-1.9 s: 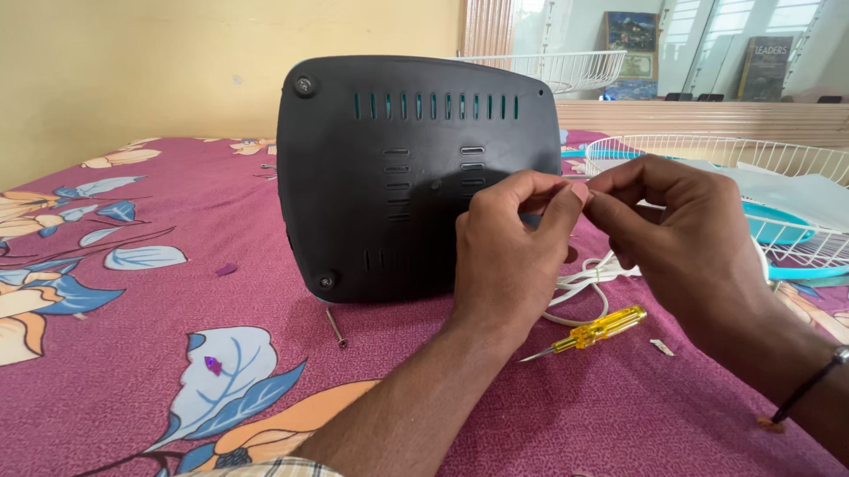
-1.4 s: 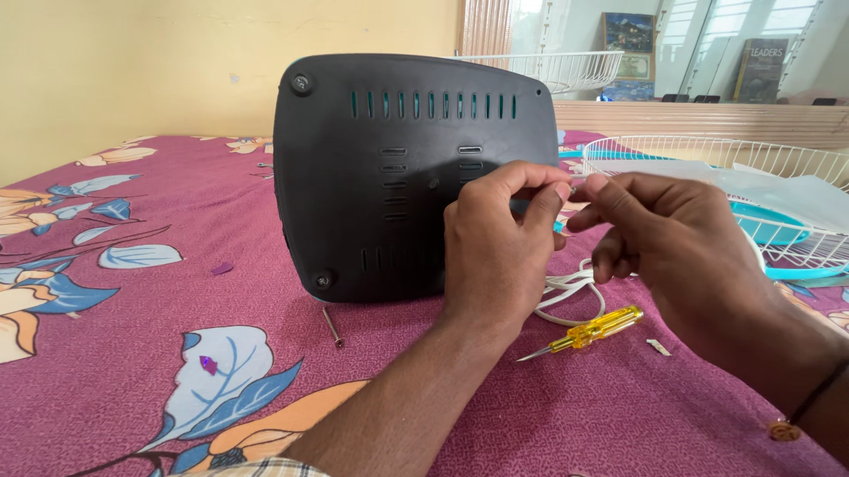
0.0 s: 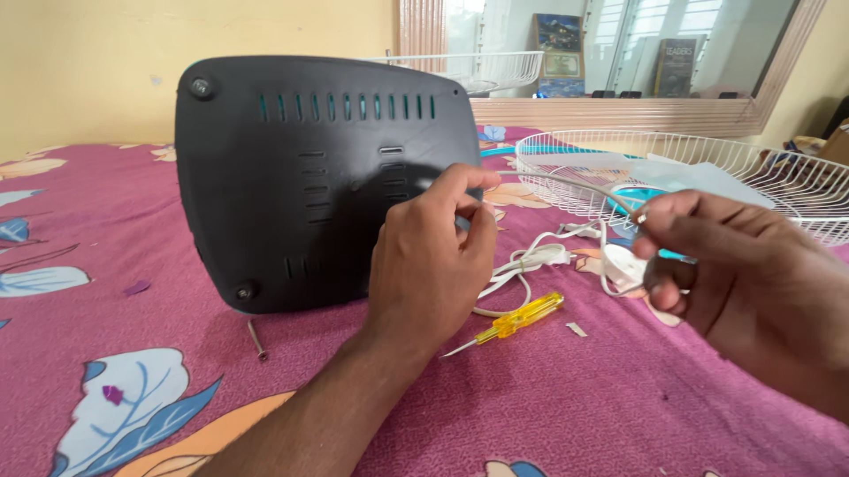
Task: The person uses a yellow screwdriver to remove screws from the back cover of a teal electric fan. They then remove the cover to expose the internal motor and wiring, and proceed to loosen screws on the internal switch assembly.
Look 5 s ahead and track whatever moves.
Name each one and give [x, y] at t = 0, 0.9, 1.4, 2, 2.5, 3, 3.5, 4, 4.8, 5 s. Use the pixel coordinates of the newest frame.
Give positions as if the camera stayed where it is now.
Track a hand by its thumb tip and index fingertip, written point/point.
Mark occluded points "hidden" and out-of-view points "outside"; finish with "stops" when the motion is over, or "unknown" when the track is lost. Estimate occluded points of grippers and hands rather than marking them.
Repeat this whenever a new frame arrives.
teal fan with black base cover: [332, 183] [332, 183] [332, 183] [332, 183] [332, 183] [332, 183] [332, 183] [332, 183] [363, 183] [363, 185]
yellow screwdriver: [513, 321] [513, 321] [513, 321] [513, 321] [513, 321] [513, 321] [513, 321] [507, 312] [467, 116] [474, 102]
left hand: [489, 211]/[491, 181] [636, 277]/[625, 271] [559, 221]/[553, 226] [581, 236]/[569, 229] [591, 261]/[579, 235] [552, 203]/[559, 179] [417, 141]/[405, 121] [204, 95]/[115, 41] [295, 100]/[269, 78] [296, 103]/[275, 86]
right hand: [668, 218]/[650, 230] [701, 244]/[698, 253] [657, 249]/[663, 257] [638, 248]/[642, 252] [633, 258]/[645, 258] [655, 244]/[661, 251] [553, 287]/[538, 273] [524, 320]/[503, 309] [497, 140]/[503, 134] [481, 131]/[499, 108]

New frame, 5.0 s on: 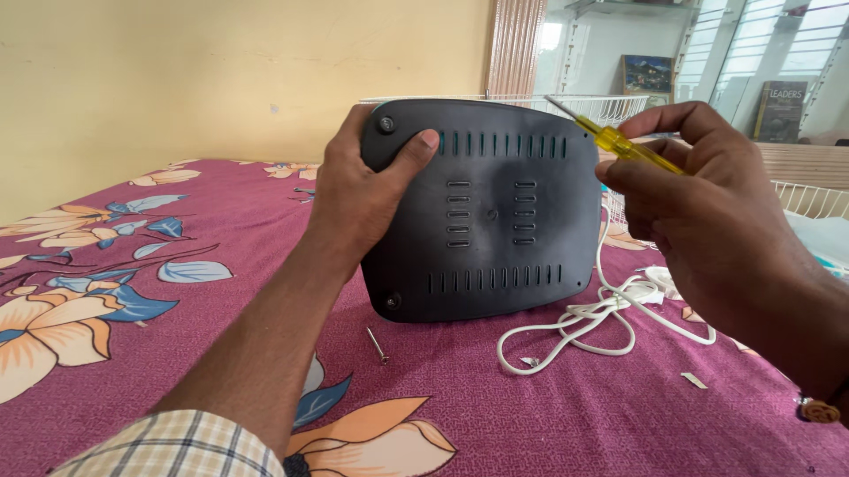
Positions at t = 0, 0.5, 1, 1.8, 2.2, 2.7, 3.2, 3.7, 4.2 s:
teal fan with black base cover: [480, 211] [478, 209] [472, 211] [473, 210] [482, 210] [494, 209] stops
yellow screwdriver: [616, 142] [588, 176] [595, 192] [585, 180] [551, 150] [510, 127] [499, 132] stops
small metal screw: [386, 125] [386, 125] [386, 125] [386, 125] [386, 125] [386, 125] [386, 125] [426, 119] [426, 119]
left hand: [437, 134]/[410, 117] [439, 140]/[416, 130] [434, 147]/[404, 126] [436, 154]/[411, 125] [457, 152]/[429, 128] [479, 151]/[444, 124] [485, 155]/[450, 126] stops
right hand: [611, 167]/[629, 146] [585, 190]/[589, 173] [599, 204]/[596, 191] [594, 194]/[589, 168] [552, 155]/[541, 155] [532, 117]/[513, 132] [517, 124]/[499, 141] [516, 123]/[494, 141] [516, 117]/[493, 144]

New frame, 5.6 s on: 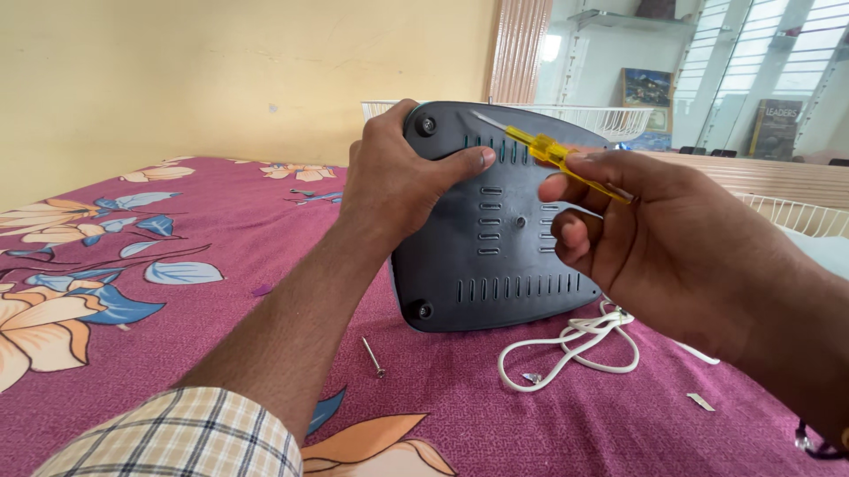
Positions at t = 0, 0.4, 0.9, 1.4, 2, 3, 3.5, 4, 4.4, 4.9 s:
yellow screwdriver: [549, 151] [522, 150] [508, 153] [508, 130] [538, 133] [511, 130] [521, 126] [539, 155] [616, 236] [650, 345]
black rubber foot: [426, 126] [426, 126] [426, 126] [426, 126] [426, 126] [426, 126] [426, 126] [432, 153] [432, 156] [455, 163]
right hand: [588, 151]/[566, 169] [569, 134]/[539, 168] [549, 138]/[525, 175] [528, 140]/[530, 143] [579, 147]/[559, 141] [539, 122]/[524, 140] [552, 148]/[537, 111] [566, 167]/[549, 156] [645, 246]/[607, 240] [678, 356]/[656, 338]

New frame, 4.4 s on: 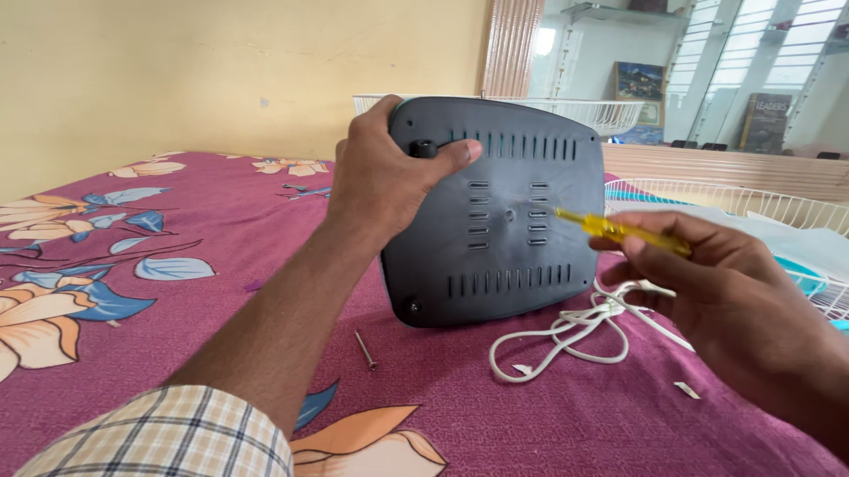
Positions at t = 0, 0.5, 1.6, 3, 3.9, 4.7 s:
teal fan with black base cover: [494, 212] [498, 213] [491, 216] [489, 215] [512, 207] [512, 207]
yellow screwdriver: [605, 228] [635, 335] stops
black rubber foot: [422, 148] [419, 152] [414, 154] [432, 162] [621, 189] [663, 192]
left hand: [478, 152]/[433, 128] [473, 153]/[429, 128] [469, 155]/[422, 134] [446, 164]/[414, 137] [535, 158]/[532, 120] [645, 169]/[644, 146]
right hand: [635, 238]/[598, 233] [667, 347]/[646, 330] [494, 155]/[474, 137] [433, 176]/[432, 159] [624, 200]/[624, 209] [661, 199]/[659, 202]

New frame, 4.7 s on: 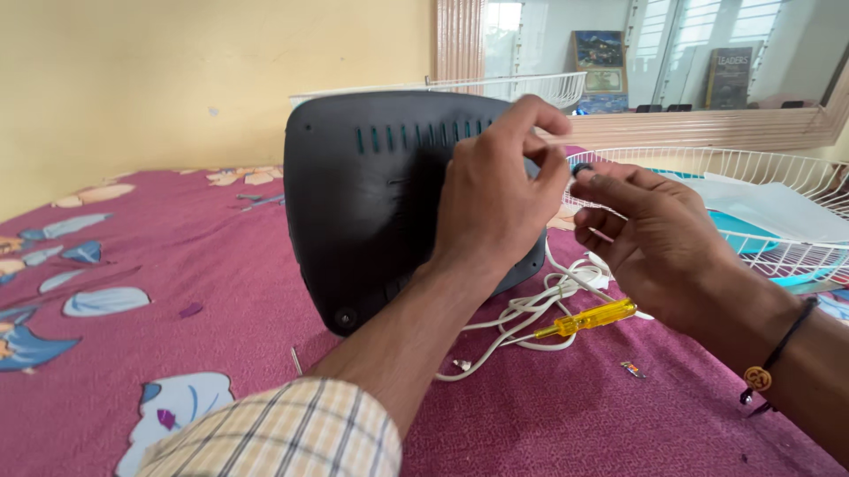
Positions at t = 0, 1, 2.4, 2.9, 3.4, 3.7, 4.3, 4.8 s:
black rubber foot: [582, 172] [583, 164] [585, 170] [597, 204] [678, 258] [659, 284] [665, 290] [665, 290]
small metal screw: hidden [583, 162] hidden hidden hidden hidden hidden [633, 249]
left hand: [565, 149]/[561, 126] [573, 163]/[580, 149] [571, 148]/[570, 142] [562, 135]/[557, 105] [592, 173]/[587, 150] [609, 222]/[606, 203] [615, 237]/[617, 213] [625, 241]/[623, 195]
right hand: [591, 178]/[589, 181] [597, 166]/[582, 173] [604, 171]/[586, 178] [622, 206]/[608, 214] [692, 257]/[683, 255] [664, 279]/[666, 282] [688, 271]/[674, 257] [645, 256]/[626, 248]

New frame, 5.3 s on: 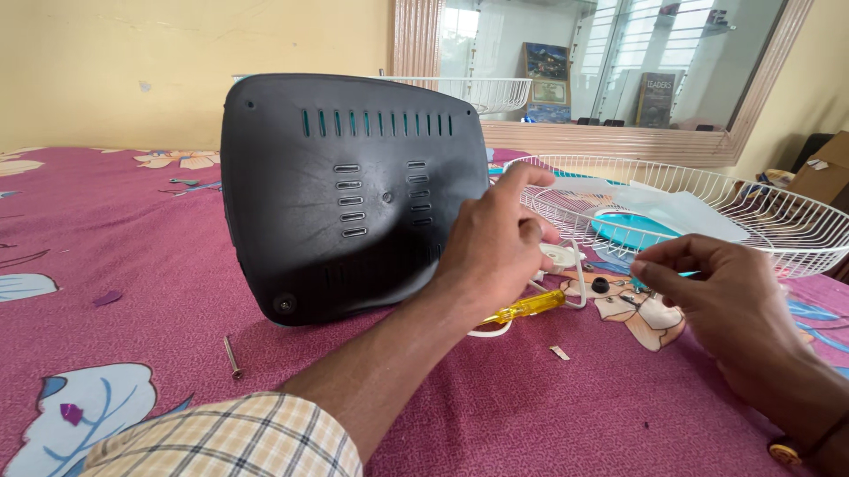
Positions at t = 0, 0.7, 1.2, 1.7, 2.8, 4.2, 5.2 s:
teal fan with black base cover: [356, 196] [356, 196] [356, 196] [356, 196] [350, 205] [400, 186] [388, 151]
yellow screwdriver: [520, 309] [520, 309] [520, 309] [506, 319] [439, 191] [460, 224] [371, 236]
left hand: [536, 218]/[550, 182] [524, 221]/[538, 188] [512, 171]/[519, 130] [221, 22]/outside [304, 211]/[344, 218] [369, 205]/[370, 198] [302, 144]/[363, 171]
right hand: [639, 270]/[639, 270] [607, 290]/[608, 291] [615, 271]/[610, 264] [535, 308]/[515, 295] [502, 209]/[475, 191] [506, 235]/[499, 211] [440, 230]/[423, 231]

